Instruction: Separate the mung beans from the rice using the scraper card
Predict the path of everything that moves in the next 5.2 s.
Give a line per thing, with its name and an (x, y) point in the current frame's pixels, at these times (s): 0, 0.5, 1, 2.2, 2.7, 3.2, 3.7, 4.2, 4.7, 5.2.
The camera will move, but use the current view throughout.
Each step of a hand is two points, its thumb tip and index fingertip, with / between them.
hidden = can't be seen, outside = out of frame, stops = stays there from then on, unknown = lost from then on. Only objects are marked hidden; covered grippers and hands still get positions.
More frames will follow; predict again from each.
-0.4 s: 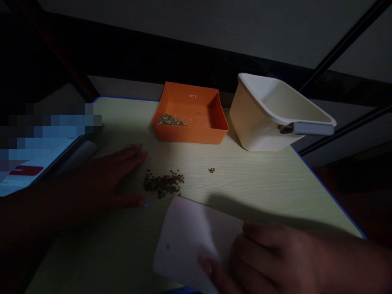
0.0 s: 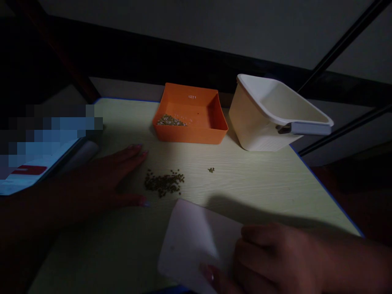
white plastic scraper card: (203, 247) (207, 225) (227, 183) (226, 200) (222, 193) (220, 194) (210, 203) (215, 213) (208, 192) (204, 196)
right hand: (226, 279)/(209, 272) (229, 259)/(207, 239) (245, 192)/(234, 188) (248, 209)/(224, 201) (240, 203)/(223, 201) (237, 198)/(225, 195) (244, 201)/(229, 202) (249, 205)/(233, 209) (237, 191)/(222, 194) (233, 192)/(219, 198)

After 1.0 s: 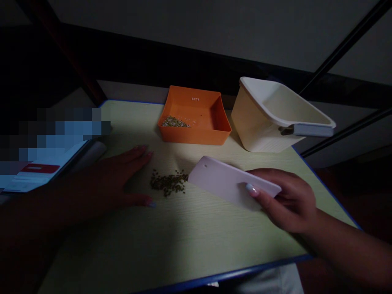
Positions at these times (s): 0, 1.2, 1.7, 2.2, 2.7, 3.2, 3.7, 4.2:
white plastic scraper card: (232, 182) (231, 198) (227, 192) (224, 193) (215, 201) (220, 211) (212, 191) (209, 195)
right hand: (250, 191)/(239, 187) (252, 207)/(230, 198) (244, 202)/(228, 199) (241, 197)/(229, 194) (248, 199)/(233, 201) (253, 204)/(238, 207) (241, 190)/(226, 193) (237, 191)/(224, 197)

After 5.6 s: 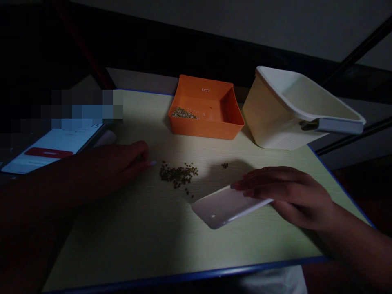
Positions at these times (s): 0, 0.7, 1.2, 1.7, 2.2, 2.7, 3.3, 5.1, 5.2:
white plastic scraper card: (230, 206) (249, 182) (240, 166) (240, 168) (243, 165) (241, 165) (236, 167) (235, 169) (238, 166)
right hand: (266, 202)/(249, 204) (269, 191)/(277, 154) (255, 160)/(249, 143) (254, 157)/(250, 144) (257, 156)/(253, 144) (256, 158)/(250, 144) (252, 162)/(245, 147) (252, 164)/(245, 149) (254, 160)/(248, 145)

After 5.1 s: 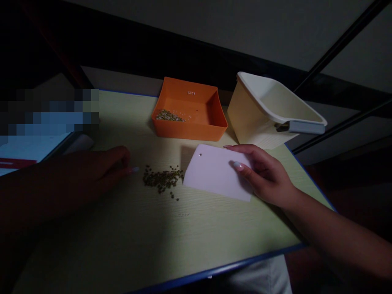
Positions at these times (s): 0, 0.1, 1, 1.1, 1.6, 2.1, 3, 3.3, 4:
white plastic scraper card: (219, 171) (221, 168) (219, 162) (218, 162) (219, 166) (220, 172) (223, 177) stops
right hand: (234, 166)/(227, 152) (237, 162)/(231, 148) (233, 156)/(228, 143) (231, 155)/(226, 143) (231, 158)/(225, 146) (232, 163)/(225, 151) (239, 173)/(230, 155) (236, 173)/(226, 156) (238, 171)/(229, 155)

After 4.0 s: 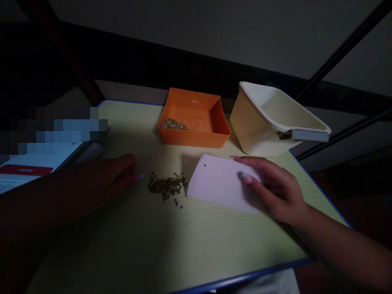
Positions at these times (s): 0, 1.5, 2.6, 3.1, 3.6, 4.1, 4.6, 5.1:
white plastic scraper card: (225, 184) (225, 183) (227, 184) (227, 183) (227, 184) (227, 184) (227, 183) (246, 160)
left hand: (138, 174)/(128, 181) (138, 173)/(129, 180) (142, 163)/(140, 172) (143, 165)/(141, 174) stops
right hand: (242, 179)/(232, 162) (239, 178)/(228, 163) (240, 176)/(224, 161) (240, 178)/(223, 163) (239, 177)/(223, 162) (240, 176)/(224, 162) (240, 175)/(225, 161) (262, 161)/(253, 143)

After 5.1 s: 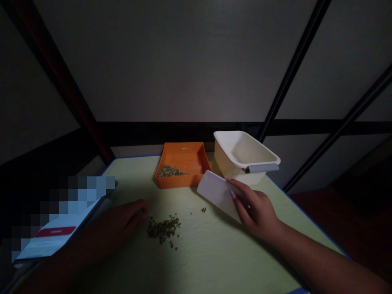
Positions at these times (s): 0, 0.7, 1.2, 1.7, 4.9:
white plastic scraper card: (223, 196) (221, 198) (219, 200) (219, 198) (236, 219)
left hand: (149, 214)/(145, 222) (148, 214)/(144, 223) (148, 213)/(144, 221) (149, 212)/(145, 221) (172, 235)/(159, 214)
right hand: (234, 196)/(225, 182) (233, 198)/(223, 184) (231, 198)/(220, 186) (231, 198)/(220, 184) (205, 158)/(202, 158)

